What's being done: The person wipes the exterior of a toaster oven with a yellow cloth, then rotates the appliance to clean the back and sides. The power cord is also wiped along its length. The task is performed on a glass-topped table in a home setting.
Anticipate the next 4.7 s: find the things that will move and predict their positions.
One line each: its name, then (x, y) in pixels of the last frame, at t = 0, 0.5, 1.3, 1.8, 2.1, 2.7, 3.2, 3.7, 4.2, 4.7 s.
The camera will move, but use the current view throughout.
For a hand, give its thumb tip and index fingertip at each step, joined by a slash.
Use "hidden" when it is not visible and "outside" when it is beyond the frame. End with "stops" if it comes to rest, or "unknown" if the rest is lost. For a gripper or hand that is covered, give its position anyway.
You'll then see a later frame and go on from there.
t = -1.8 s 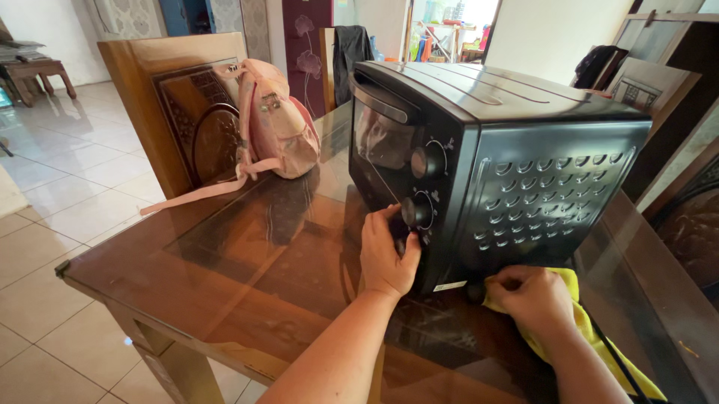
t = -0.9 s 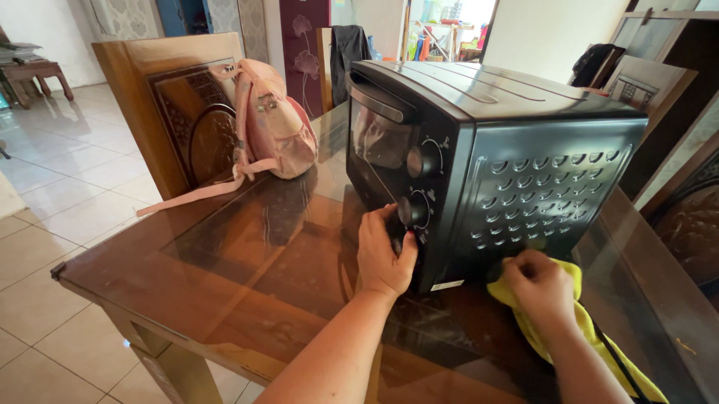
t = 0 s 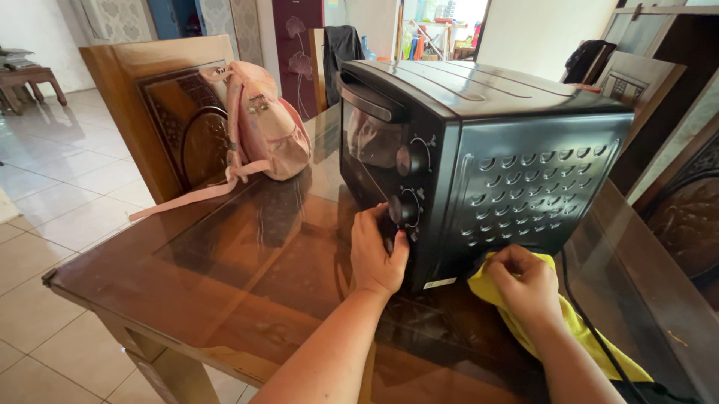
right hand: (494, 265)/(494, 266) (495, 265)/(495, 264) (498, 266)/(501, 266) (498, 264)/(500, 263) (498, 263)/(501, 264) (517, 256)/(518, 258) (504, 258)/(507, 260) (498, 262)/(503, 265) (492, 262)/(496, 263) (489, 262)/(494, 263)

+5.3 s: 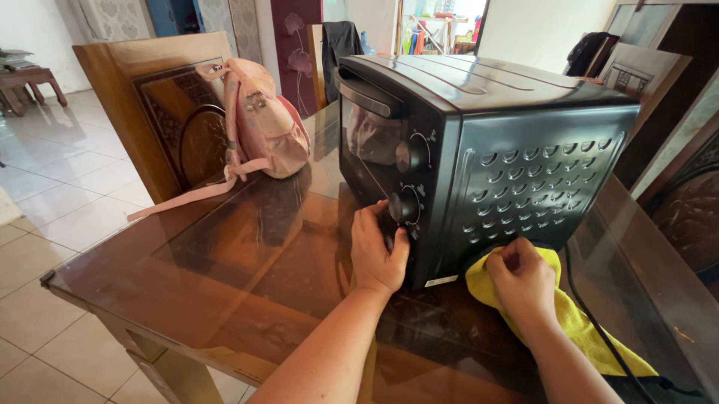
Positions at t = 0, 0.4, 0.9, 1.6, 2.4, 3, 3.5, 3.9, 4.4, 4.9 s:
yellow and dark gray cloth: (539, 300) (540, 300) (541, 298) (551, 277) (556, 278) (556, 284) (554, 289) (551, 292) (545, 301) (544, 304)
right hand: (494, 256)/(502, 259) (494, 257)/(502, 259) (516, 250)/(519, 251) (496, 240)/(548, 207) (504, 236)/(553, 208) (517, 232)/(570, 212) (511, 237)/(567, 213) (515, 263)/(562, 222) (569, 245)/(565, 250) (557, 242)/(564, 253)

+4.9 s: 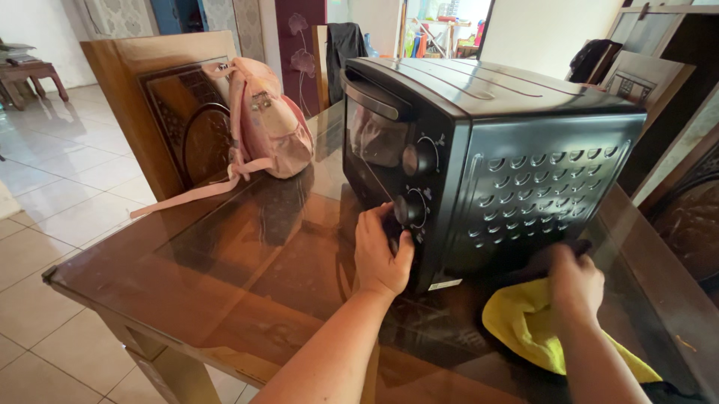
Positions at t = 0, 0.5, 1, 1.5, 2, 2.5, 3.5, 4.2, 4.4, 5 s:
yellow and dark gray cloth: (545, 311) (537, 301) (540, 268) (539, 268) (571, 251) (586, 253) (542, 246) (540, 247) (555, 248) (544, 245)
right hand: (559, 249)/(566, 260) (558, 262)/(585, 249) (525, 240)/(566, 229) (528, 264)/(577, 235) (576, 243)/(595, 245) (562, 241)/(619, 254) (518, 253)/(576, 239) (517, 252)/(569, 234) (531, 252)/(582, 244) (521, 252)/(576, 237)

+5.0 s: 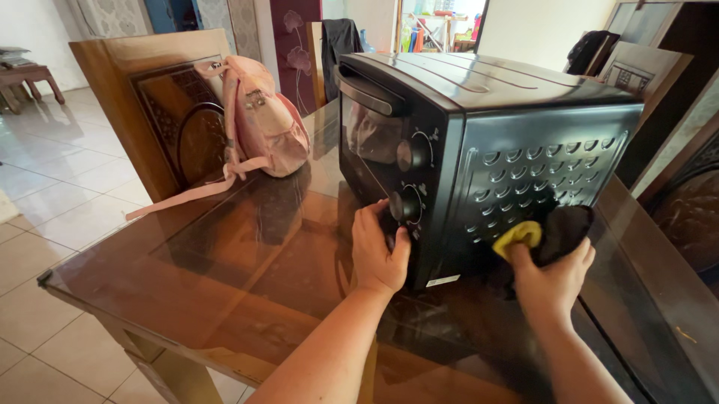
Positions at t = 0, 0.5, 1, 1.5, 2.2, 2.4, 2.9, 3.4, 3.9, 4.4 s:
yellow and dark gray cloth: (543, 238) (542, 243) (540, 245) (540, 245) (541, 244) (544, 241) (544, 242) (529, 246) (500, 252) (497, 251)
right hand: (520, 246)/(574, 229) (522, 244)/(554, 228) (520, 245)/(550, 227) (521, 245)/(549, 232) (521, 244)/(552, 230) (525, 242)/(562, 231) (523, 245)/(569, 229) (513, 248)/(547, 225) (495, 260)/(514, 232) (479, 269)/(502, 242)

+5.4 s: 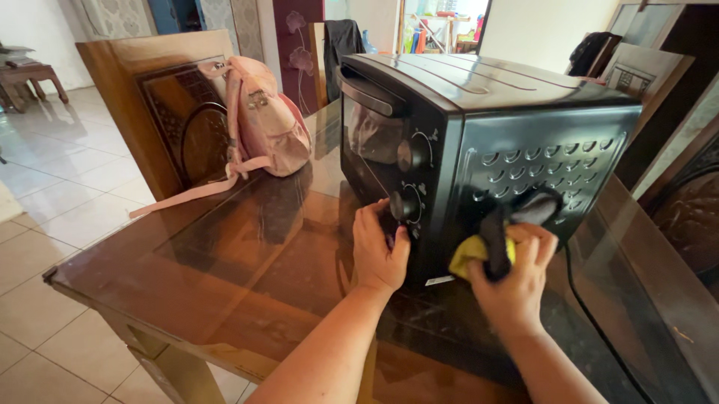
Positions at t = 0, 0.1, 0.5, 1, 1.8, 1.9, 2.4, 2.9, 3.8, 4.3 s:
black toaster oven: (473, 165) (471, 164) (471, 166) (470, 166) (472, 170) (469, 168) (468, 168) (467, 167) (462, 164) (454, 165)
yellow and dark gray cloth: (501, 233) (523, 232) (519, 236) (523, 239) (455, 272) (463, 268) (468, 265) (468, 260) (476, 219) (503, 126)
right hand: (478, 259)/(512, 234) (496, 250)/(537, 232) (494, 253)/(532, 231) (501, 251)/(540, 230) (440, 284)/(466, 257) (446, 276)/(473, 254) (456, 272)/(483, 252) (457, 269)/(484, 244) (461, 253)/(473, 215) (495, 151)/(514, 95)

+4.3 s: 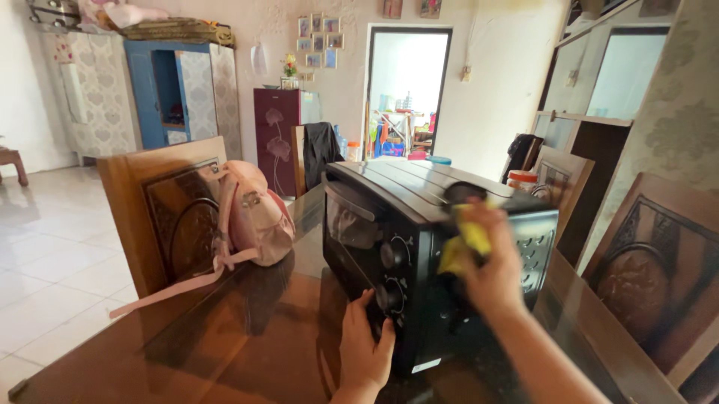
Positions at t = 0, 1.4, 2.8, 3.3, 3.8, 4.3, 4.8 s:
black toaster oven: (430, 260) (461, 270) (465, 299) (491, 353) (510, 379) (538, 389) (558, 386)
yellow and dark gray cloth: (465, 233) (560, 311) (612, 251) (583, 261) (558, 268) (588, 277) (618, 280)
left hand: (388, 319)/(370, 293) (375, 323)/(371, 304) (535, 268)/(508, 221) (527, 347)/(501, 292) outside outside/(718, 402) outside/(715, 384)
right hand: (462, 252)/(470, 213) (578, 287)/(575, 283) (626, 235)/(615, 227) (579, 244)/(561, 243) (580, 248)/(566, 247) (592, 240)/(578, 242) (606, 229)/(590, 232)

